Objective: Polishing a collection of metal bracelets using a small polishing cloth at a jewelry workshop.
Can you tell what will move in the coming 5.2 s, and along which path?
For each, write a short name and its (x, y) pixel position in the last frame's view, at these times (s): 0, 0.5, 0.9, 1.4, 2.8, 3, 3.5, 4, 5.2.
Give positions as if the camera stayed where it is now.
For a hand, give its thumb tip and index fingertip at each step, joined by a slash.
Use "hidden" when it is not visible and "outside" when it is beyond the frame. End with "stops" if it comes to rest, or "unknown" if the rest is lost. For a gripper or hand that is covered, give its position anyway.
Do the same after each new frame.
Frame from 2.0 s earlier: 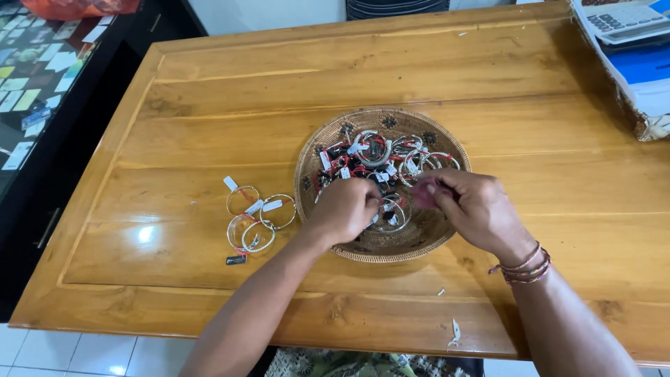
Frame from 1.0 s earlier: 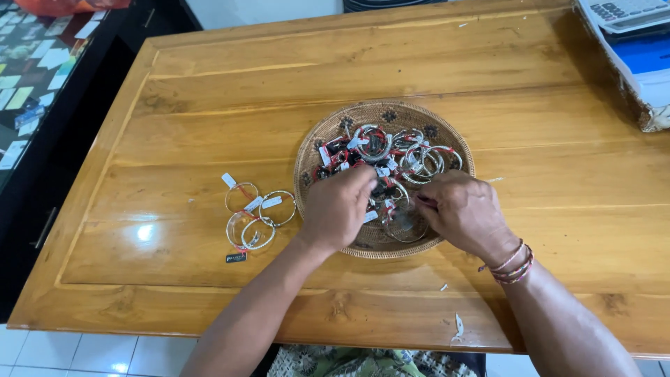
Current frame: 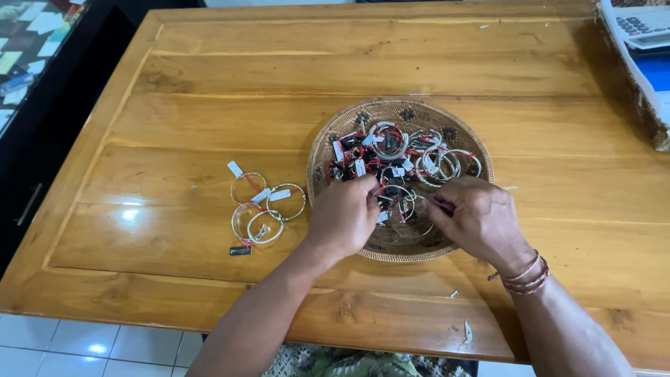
pink polishing cloth: (442, 204) (443, 204) (444, 206) (448, 206) (409, 210) (405, 212) (415, 210) (416, 206) (430, 194)
silver bangle with white tag: (393, 204) (390, 194) (391, 185) (391, 183) (397, 197) stops
left hand: (371, 202)/(376, 199) (369, 193)/(374, 188) (370, 190)/(378, 186) (369, 190)/(378, 185) (389, 185)/(398, 185) (384, 182)/(395, 182) (383, 202)/(397, 188) (391, 194)/(396, 186) (379, 184)/(389, 183)
right hand: (430, 207)/(436, 205) (433, 207)/(440, 208) (429, 205)/(440, 212) (432, 203)/(441, 213) (409, 200)/(398, 219) (402, 208)/(394, 210) (419, 196)/(401, 220) (420, 201)/(400, 205) (432, 191)/(411, 197)

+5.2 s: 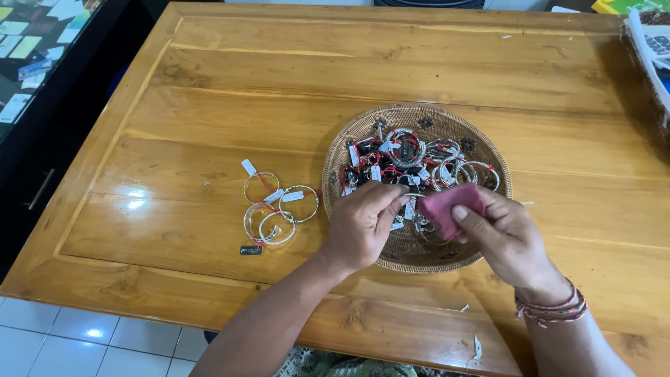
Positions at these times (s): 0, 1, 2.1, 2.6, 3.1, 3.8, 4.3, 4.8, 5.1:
pink polishing cloth: (451, 208) (442, 219) (439, 221) (443, 227) (441, 239) (436, 237) (439, 218) (444, 213) (442, 210)
silver bangle with white tag: (416, 210) (421, 215) (421, 215) (422, 221) (426, 225) (420, 224) (421, 216) (425, 217) (420, 221)
left hand: (399, 195)/(409, 195) (406, 213)/(419, 207) (409, 217)/(422, 213) (413, 216)/(419, 213) (416, 226)/(429, 222) (413, 221)/(425, 215) (413, 220)/(420, 220) (407, 209)/(417, 210) (416, 215)/(421, 221)
right hand: (453, 206)/(432, 211) (433, 224)/(420, 231) (427, 225)/(420, 236) (433, 227)/(425, 238) (438, 243)/(429, 262) (427, 238)/(417, 248) (428, 217)/(422, 219) (431, 210)/(426, 219) (439, 212)/(438, 228)

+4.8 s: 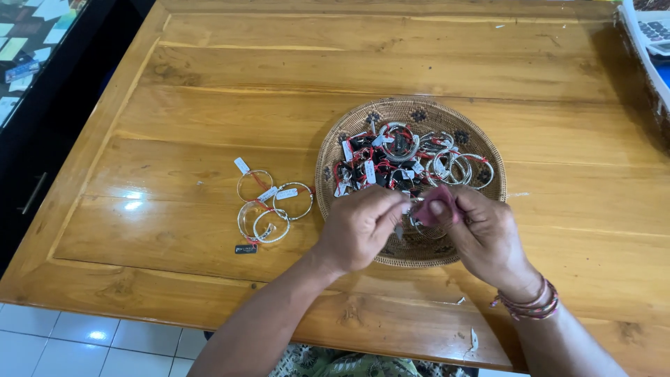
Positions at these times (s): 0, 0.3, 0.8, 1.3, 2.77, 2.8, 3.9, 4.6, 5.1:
pink polishing cloth: (437, 206) (435, 203) (438, 202) (467, 184) (452, 208) (451, 210) (441, 212) (442, 231) (431, 232)
silver bangle with white tag: (418, 210) (413, 215) (415, 202) (404, 188) (415, 206) (416, 206) (411, 202) (414, 214) (411, 217)
left hand: (400, 203)/(410, 204) (408, 209)/(414, 215) (395, 196)/(403, 202) (384, 186)/(391, 189) (399, 203)/(408, 207) (399, 204)/(409, 208) (391, 195)/(398, 197) (406, 204)/(414, 203) (404, 204)/(414, 203)
right hand: (423, 204)/(419, 213) (432, 206)/(432, 221) (429, 202)/(414, 198) (459, 181)/(444, 176) (443, 201)/(429, 215) (442, 202)/(428, 216) (436, 210)/(418, 203) (440, 229)/(420, 240) (422, 240)/(416, 256)

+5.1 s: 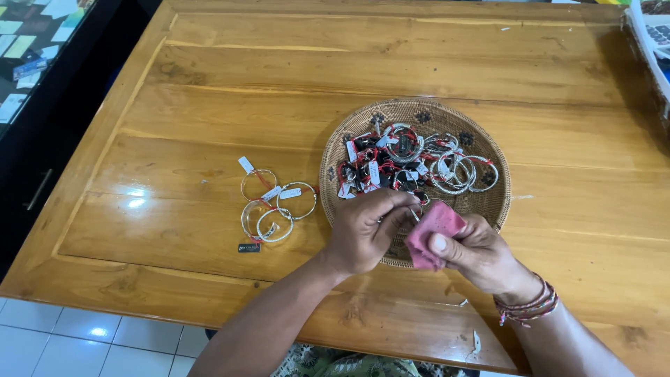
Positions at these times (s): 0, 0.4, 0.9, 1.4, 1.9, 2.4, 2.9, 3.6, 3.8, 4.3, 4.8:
pink polishing cloth: (433, 234) (430, 230) (435, 233) (431, 230) (435, 223) (438, 224) (444, 218) stops
left hand: (407, 205)/(416, 204) (404, 208)/(418, 205) (406, 214)/(416, 206) (411, 225)/(416, 213) (409, 215)/(418, 212) (395, 196)/(405, 195) (395, 203)/(413, 195) (397, 212)/(416, 205) (399, 211)/(419, 206) (406, 208)/(419, 209) (401, 199)/(410, 203)
right hand: (424, 241)/(418, 257) (431, 232)/(425, 251) (424, 235)/(418, 259) (423, 238)/(412, 256) (424, 227)/(410, 242) (435, 224)/(414, 223) (438, 211)/(420, 223) (433, 208)/(426, 243) (424, 208)/(421, 240) (431, 208)/(418, 234) (436, 210)/(415, 220)

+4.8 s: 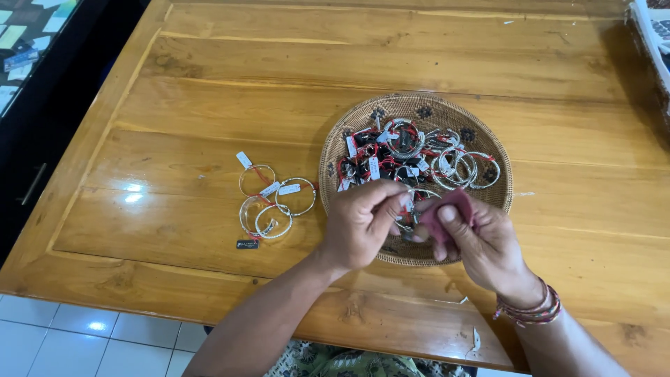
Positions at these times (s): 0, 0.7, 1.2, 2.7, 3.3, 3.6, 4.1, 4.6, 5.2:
pink polishing cloth: (446, 216) (460, 236) (453, 229) (444, 245) (456, 223) (464, 225) (455, 219) (460, 212) (453, 212)
silver bangle with white tag: (421, 207) (426, 224) (422, 217) (419, 235) (423, 226) (424, 224) (422, 218) stops
left hand: (405, 197)/(414, 201) (413, 208)/(424, 211) (407, 202)/(419, 204) (399, 211)/(424, 210) (410, 215)/(424, 217) (406, 212)/(419, 216) (409, 211)/(420, 211) (406, 204)/(414, 209) (413, 214)/(411, 228)
right hand: (440, 209)/(418, 218) (447, 233)/(434, 254) (450, 221)/(431, 246) (432, 269)/(419, 272) (439, 240)/(438, 250) (437, 234)/(430, 237) (431, 236)/(423, 242) (436, 204)/(427, 212) (433, 208)/(432, 209)

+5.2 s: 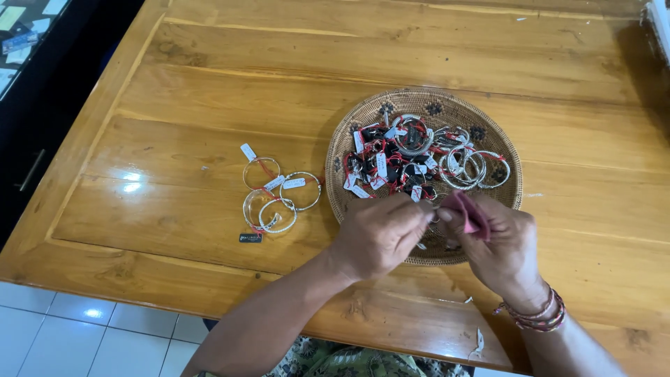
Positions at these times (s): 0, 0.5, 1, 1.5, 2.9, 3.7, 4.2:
pink polishing cloth: (467, 214) (467, 217) (464, 220) (460, 220) (462, 227) (459, 257) (459, 236)
silver bangle with white tag: (437, 217) (438, 220) (435, 219) (431, 209) (433, 210) (437, 232) (436, 229)
left hand: (426, 214)/(424, 228) (431, 216)/(427, 229) (422, 209)/(425, 216) (410, 193)/(418, 205) (419, 199)/(422, 198) (428, 216)/(436, 219) (439, 227)/(443, 217)
right hand: (447, 209)/(445, 210) (448, 215)/(445, 216) (455, 216)/(449, 211) (445, 212)/(433, 196) (447, 233)/(439, 223) (449, 262)/(443, 273) (445, 235)/(438, 260)

